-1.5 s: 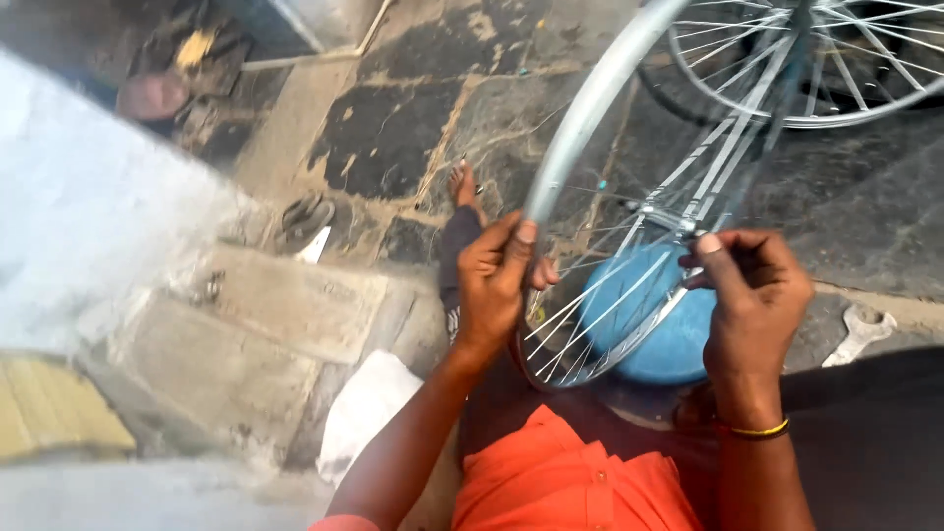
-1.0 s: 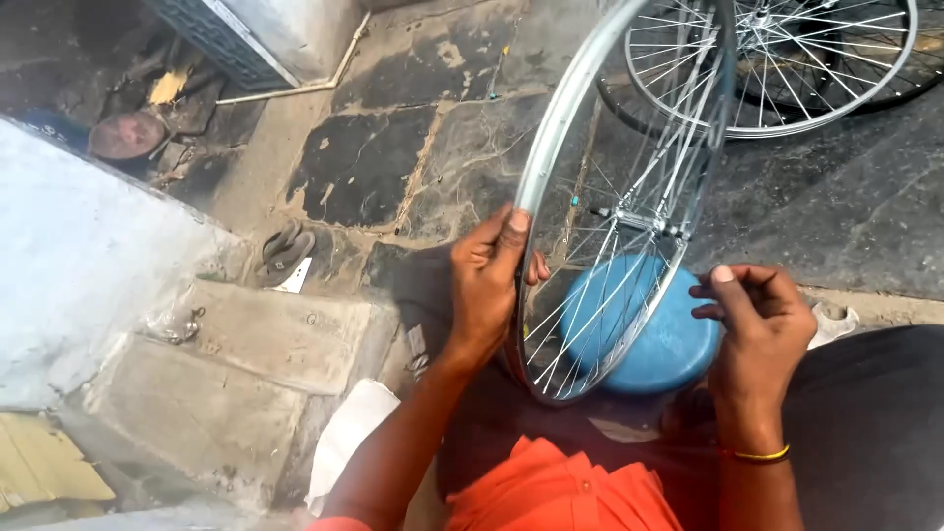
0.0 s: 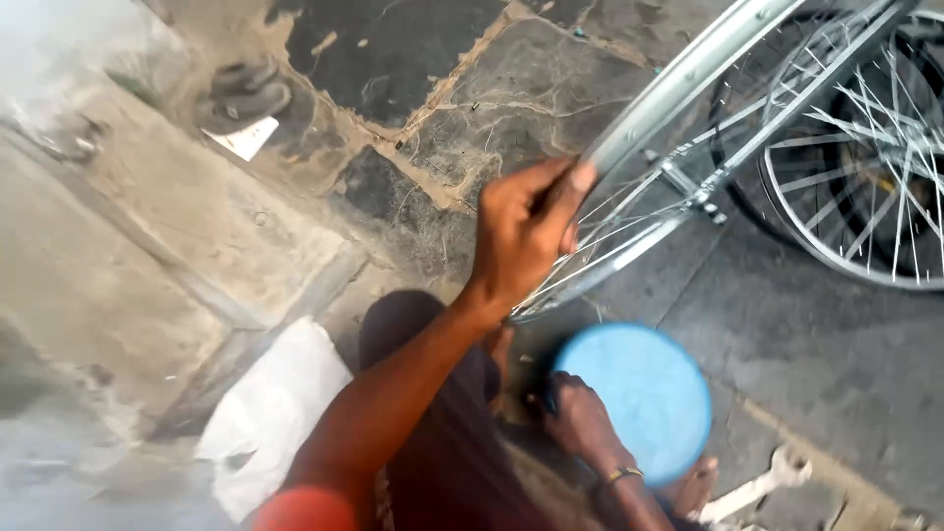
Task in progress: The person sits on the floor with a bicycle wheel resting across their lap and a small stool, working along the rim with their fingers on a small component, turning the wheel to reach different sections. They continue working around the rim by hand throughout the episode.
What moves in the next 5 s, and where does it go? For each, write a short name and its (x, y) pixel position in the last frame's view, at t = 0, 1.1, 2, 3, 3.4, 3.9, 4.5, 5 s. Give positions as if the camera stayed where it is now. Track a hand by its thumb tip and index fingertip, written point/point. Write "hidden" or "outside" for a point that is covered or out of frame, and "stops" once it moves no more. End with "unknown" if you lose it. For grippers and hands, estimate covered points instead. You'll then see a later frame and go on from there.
silver spoked bicycle wheel: (701, 155) (624, 98) (780, 363) (821, 397) (853, 402) (817, 442) (801, 431) (830, 433)
small metal spoke key: hidden hidden (586, 439) (544, 445) (571, 446) (609, 445) (581, 426) (593, 439)
left hand: (589, 169)/(602, 165) (509, 201)/(532, 233) (527, 397)/(552, 358) (504, 442)/(504, 431) (528, 433)/(531, 424) (574, 433)/(584, 393) (568, 418)/(569, 416) (583, 429)/(579, 425)
right hand: (536, 388)/(548, 383) (703, 289)/(694, 301) (564, 461)/(584, 439) (528, 479)/(518, 405) (531, 448)/(567, 457) (601, 464)/(642, 421) (564, 450)/(599, 423) (571, 429)/(617, 446)

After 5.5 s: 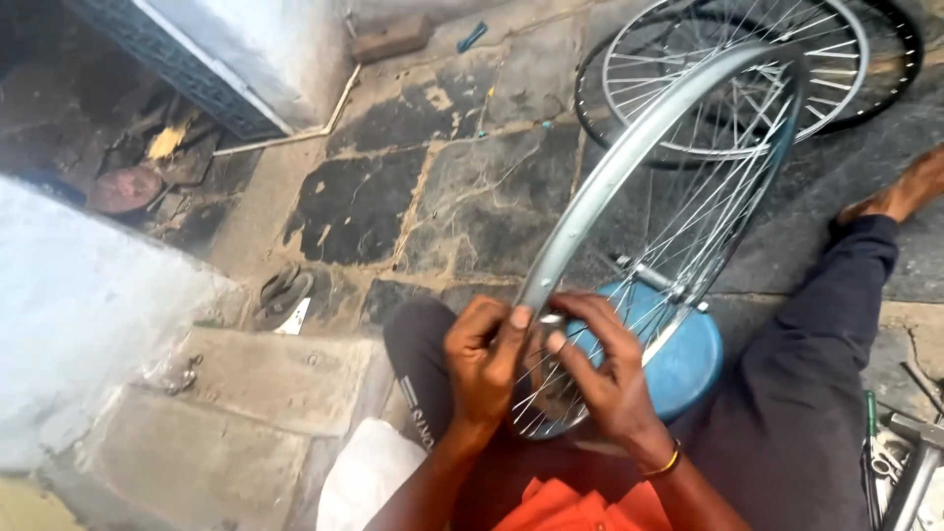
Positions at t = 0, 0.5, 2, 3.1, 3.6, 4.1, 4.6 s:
small metal spoke key: (550, 322) (539, 310) (558, 327) (567, 322) (574, 313) (554, 321) (564, 317)
left hand: (525, 306)/(523, 328) (518, 297)/(518, 297) (536, 307)/(527, 324) (542, 299)/(554, 303) (564, 274)/(553, 289) (537, 302)/(532, 310) (545, 298)/(545, 293)
right hand: (556, 329)/(561, 291) (541, 328)/(546, 295) (560, 343)/(555, 304) (555, 327)/(577, 302) (573, 326)/(578, 309) (555, 341)/(542, 289) (550, 319)/(570, 302)

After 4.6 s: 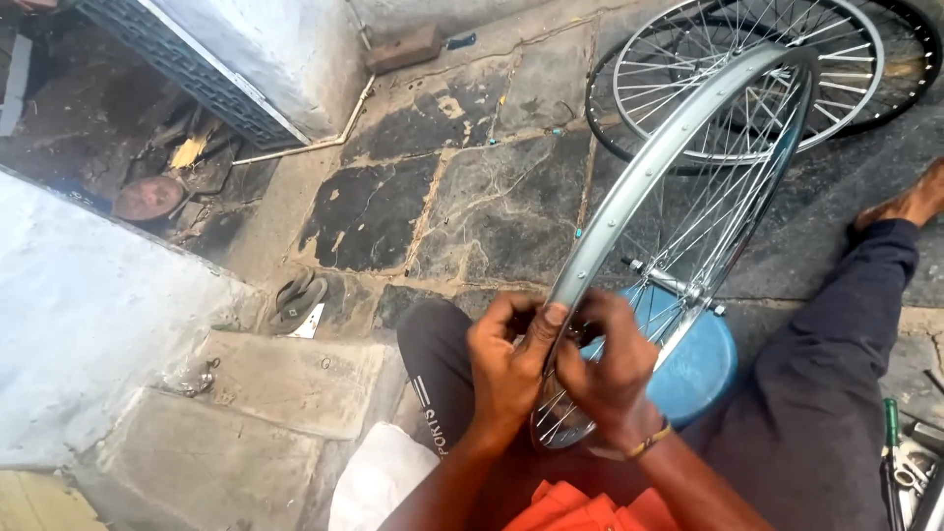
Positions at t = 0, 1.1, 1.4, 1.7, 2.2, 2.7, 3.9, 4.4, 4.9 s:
silver spoked bicycle wheel: (674, 246) (673, 254) (666, 246) (659, 245) (674, 251) (660, 259) (671, 253) (662, 254) (647, 274)
small metal spoke key: (575, 330) (578, 318) (564, 320) (561, 309) (581, 318) (586, 310) (572, 322) (570, 312) (569, 321)
left hand: (557, 311)/(556, 306) (549, 309)/(554, 323) (540, 304)/(546, 321) (539, 294)/(547, 300) (557, 303)/(567, 308) (558, 300)/(542, 330) (550, 308)/(557, 308) (550, 306)/(553, 308) (545, 272)/(544, 295)
right hand: (561, 332)/(582, 315) (567, 345)/(556, 308) (551, 345)/(558, 298) (555, 322)/(569, 299) (576, 321)/(590, 295) (585, 323)/(605, 294) (561, 330)/(578, 318) (559, 331)/(578, 324) (567, 346)/(586, 330)

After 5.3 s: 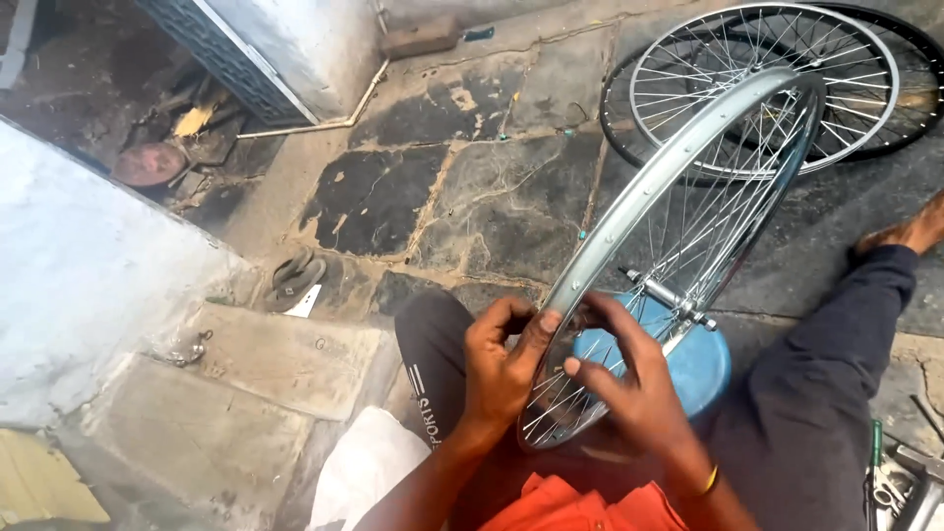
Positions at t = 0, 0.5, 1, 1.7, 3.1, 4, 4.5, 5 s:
silver spoked bicycle wheel: (671, 258) (665, 253) (662, 246) (681, 242) (665, 252) stops
small metal spoke key: (577, 323) (566, 321) (568, 317) (578, 315) (549, 334) (556, 322) (561, 321) (566, 320)
left hand: (551, 316)/(543, 334) (544, 310)/(541, 333) (553, 303)/(554, 310) (556, 297)/(556, 311) (530, 320)/(530, 327) (528, 311)/(535, 315) (527, 302)/(542, 309) (542, 313)/(533, 341)
right hand: (576, 351)/(582, 303) (552, 348)/(560, 304) (564, 333)/(582, 316) (565, 329)/(583, 314) (545, 346)/(553, 308) (549, 330)/(565, 302) (550, 341)/(565, 323) (575, 345)/(579, 299)

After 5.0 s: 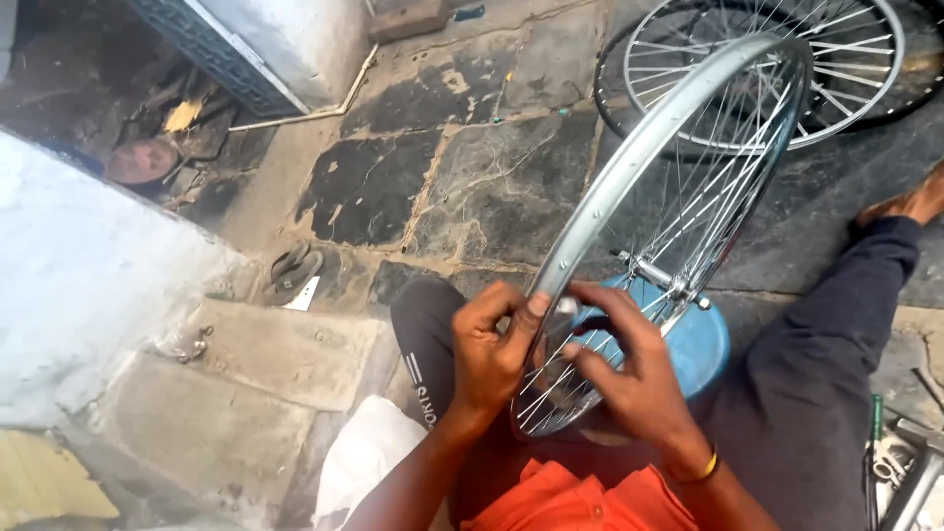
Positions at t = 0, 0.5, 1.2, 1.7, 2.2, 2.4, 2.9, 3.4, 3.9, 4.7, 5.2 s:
silver spoked bicycle wheel: (664, 236) (657, 240) (656, 245) (656, 236) (651, 247) (658, 237) (673, 242) (676, 250) (681, 257) (659, 259) (668, 245)
small metal spoke key: (566, 307) (562, 306) (566, 304) (564, 302) (564, 308) (562, 304) (583, 294) (568, 301) (569, 307) (599, 298) (556, 311)
left hand: (541, 300)/(533, 329) (540, 291)/(544, 304) (541, 290)/(548, 291) (540, 285)/(551, 295) (541, 290)/(543, 302) (543, 289)/(548, 296) (557, 296)/(543, 323) (550, 289)/(556, 286) (551, 286)/(562, 288) (533, 274)/(520, 316) (531, 296)/(535, 318)
right hand: (575, 331)/(578, 285) (567, 332)/(569, 299) (554, 315)/(571, 286) (546, 320)/(568, 296) (564, 328)/(558, 282) (558, 310)/(568, 290) (578, 314)/(596, 279) (562, 313)/(575, 279) (557, 314)/(584, 292) (588, 320)/(613, 292) (543, 340)/(553, 288)

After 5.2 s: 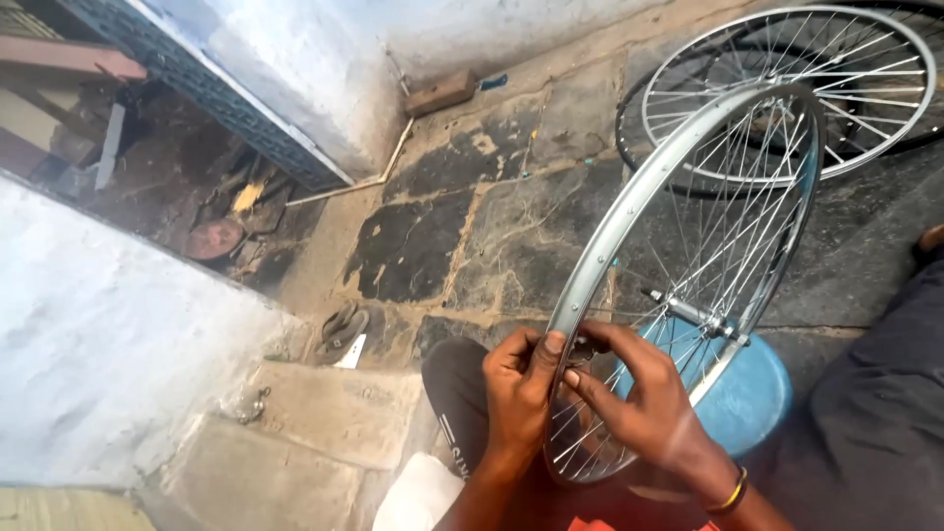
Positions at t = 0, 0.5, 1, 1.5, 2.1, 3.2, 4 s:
silver spoked bicycle wheel: (686, 283) (682, 292) (697, 296) (687, 309) (683, 291) (676, 278) (670, 288)
small metal spoke key: (581, 351) (585, 342) (603, 350) (600, 358) (598, 351) (585, 363) (598, 355)
left hand: (553, 338)/(560, 359) (562, 336)/(577, 347) (577, 336)/(588, 345) (576, 336)/(579, 356) (571, 337)/(569, 354) (561, 347)/(567, 344) (570, 336)/(573, 336)
right hand: (570, 380)/(578, 329) (576, 376)/(589, 353) (596, 378)/(607, 350) (602, 367)/(616, 333) (593, 367)/(592, 330) (574, 380)/(584, 361) (590, 369)/(604, 348)

